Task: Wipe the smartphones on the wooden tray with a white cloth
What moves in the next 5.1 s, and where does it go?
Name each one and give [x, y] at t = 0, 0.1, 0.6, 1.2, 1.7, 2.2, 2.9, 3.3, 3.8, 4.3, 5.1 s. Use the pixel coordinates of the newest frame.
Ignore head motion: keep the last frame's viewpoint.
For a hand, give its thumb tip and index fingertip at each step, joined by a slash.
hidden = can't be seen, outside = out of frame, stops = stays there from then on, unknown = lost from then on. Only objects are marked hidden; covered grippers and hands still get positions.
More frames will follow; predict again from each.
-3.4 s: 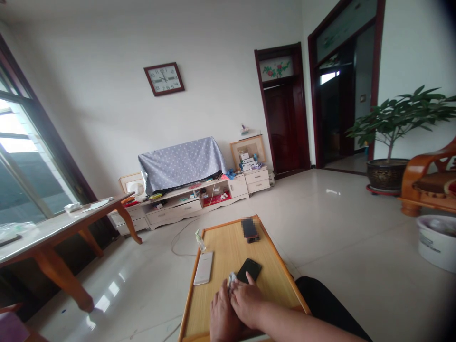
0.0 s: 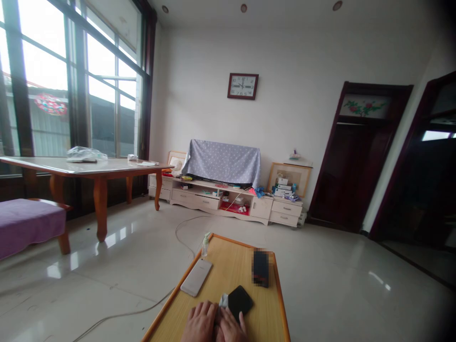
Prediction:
black smartphone: [238, 303] [238, 299] [240, 308] [240, 327] [240, 338] outside outside outside [235, 341] [238, 339] [243, 334]
small white cloth: [224, 301] [224, 297] [225, 308] [225, 329] [225, 341] outside [241, 331] outside [225, 337] [225, 337] [237, 336]
left hand: [218, 326]/[220, 311] [217, 326]/[220, 308] [216, 339]/[218, 310] outside/[215, 331] outside outside outside outside outside outside outside/[217, 341]
right hand: [218, 325]/[212, 313] [220, 323]/[213, 311] [222, 338]/[215, 320] outside outside outside outside outside outside outside/[219, 341] outside/[221, 341]

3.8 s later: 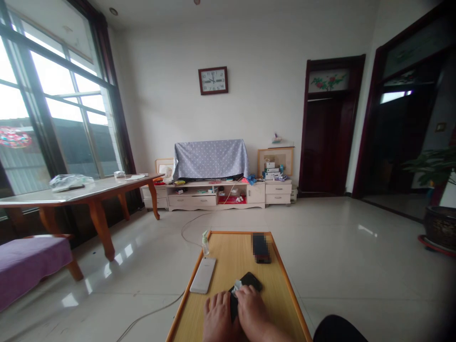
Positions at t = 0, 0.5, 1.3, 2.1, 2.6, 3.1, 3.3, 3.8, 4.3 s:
black smartphone: [245, 287] [247, 285] [250, 282] [240, 295] [241, 294] [241, 293] [252, 283] stops
small white cloth: [237, 286] [237, 285] [246, 282] [254, 273] [256, 271] [254, 270] [242, 283] stops
right hand: [241, 298]/[234, 298] [241, 299]/[233, 290] [235, 304]/[236, 290] [243, 288]/[242, 279] [246, 284]/[244, 276] [245, 284]/[243, 274] [235, 302]/[232, 290] [235, 302]/[231, 291] [238, 303]/[234, 292]

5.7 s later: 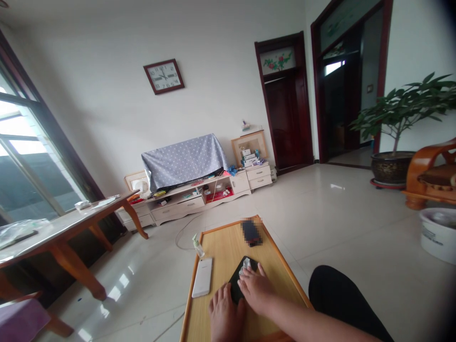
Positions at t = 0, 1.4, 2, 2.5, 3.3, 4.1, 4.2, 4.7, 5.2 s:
black smartphone: [238, 282] [238, 279] [244, 271] [244, 271] [244, 272] [236, 285] [236, 285] [237, 281] [234, 278]
small white cloth: [246, 265] [242, 270] [235, 279] [230, 279] [230, 281] [245, 263] [244, 263] [245, 262] [240, 268]
left hand: [237, 302]/[230, 286] [239, 300]/[230, 286] [231, 303]/[226, 283] [232, 300]/[216, 278] [232, 300]/[217, 280] [240, 297]/[225, 290] [240, 298]/[226, 291] [238, 294]/[228, 288] [234, 285]/[231, 284]
right hand: [241, 280]/[238, 278] [238, 282]/[235, 283] [236, 297]/[229, 296] [231, 295]/[223, 289] [231, 295]/[224, 292] [243, 286]/[237, 275] [244, 286]/[237, 275] [246, 286]/[238, 272] [245, 273]/[236, 267]

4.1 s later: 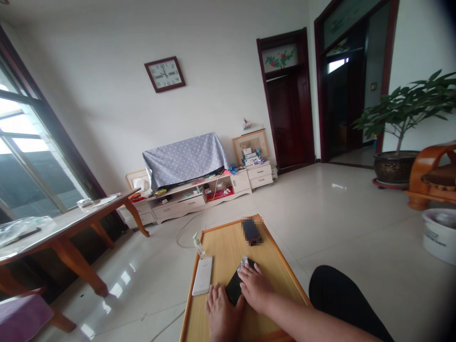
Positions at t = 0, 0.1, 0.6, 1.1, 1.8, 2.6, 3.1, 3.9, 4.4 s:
black smartphone: [236, 284] [236, 284] [237, 280] [233, 277] [244, 269] [230, 282] [237, 275] [240, 268] [241, 267]
small white cloth: [245, 262] [245, 262] [245, 261] [240, 267] [232, 277] [235, 271] [248, 260] [228, 280] [230, 277]
left hand: [240, 296]/[225, 288] [240, 297]/[226, 290] [237, 293]/[228, 287] [234, 284]/[231, 283] [236, 283]/[234, 281] [233, 286]/[233, 285] stops
right hand: [243, 285]/[237, 273] [243, 285]/[237, 274] [246, 285]/[238, 270] [245, 272]/[236, 266] [234, 275]/[232, 282] [238, 269]/[234, 271] [252, 251]/[250, 258] [230, 278]/[228, 282] [231, 274]/[229, 279]

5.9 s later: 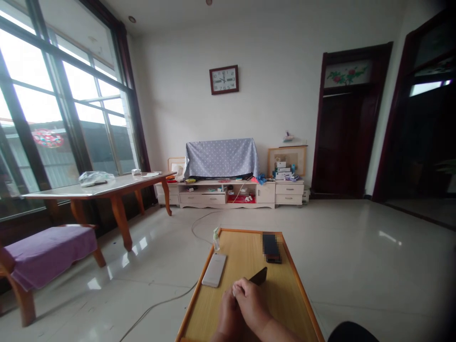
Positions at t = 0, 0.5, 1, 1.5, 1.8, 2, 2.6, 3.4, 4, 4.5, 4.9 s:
black smartphone: [255, 279] [246, 288] [245, 288] [242, 289] [248, 285] [247, 286] [254, 280] [248, 287] [256, 279] [250, 286] [258, 279]
small white cloth: [236, 290] [258, 276] [254, 280] [246, 284] [261, 271] [260, 273] [233, 293] [256, 279] [240, 288] [263, 273] [257, 277]
right hand: [236, 287]/[235, 292] [258, 266]/[256, 272] [254, 269]/[253, 276] [246, 276]/[245, 283] [261, 263]/[261, 270] [259, 264]/[259, 272] [234, 287]/[233, 293] [256, 268]/[256, 277] [240, 280]/[241, 290] [261, 262]/[264, 274] [241, 282]/[241, 291]

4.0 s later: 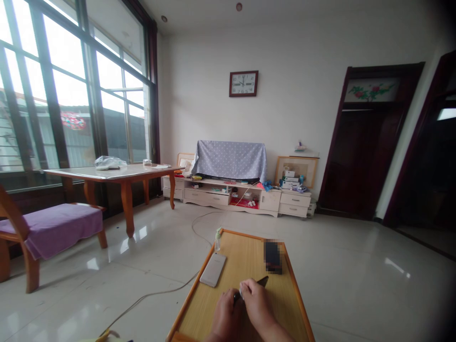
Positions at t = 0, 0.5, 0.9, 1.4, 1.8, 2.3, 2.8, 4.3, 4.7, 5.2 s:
black smartphone: [258, 285] [251, 290] [260, 285] [245, 292] [251, 289] [251, 289] [259, 285] [260, 286] [249, 292] [253, 289]
small white cloth: [242, 291] [266, 279] [259, 283] [249, 288] [264, 279] [266, 278] hidden [239, 294] [257, 287] [269, 279]
right hand: [242, 283]/[241, 292] [265, 268]/[266, 281] [243, 285]/[242, 294] [250, 279]/[249, 289] [265, 269]/[265, 281] [266, 268]/[266, 280] unknown

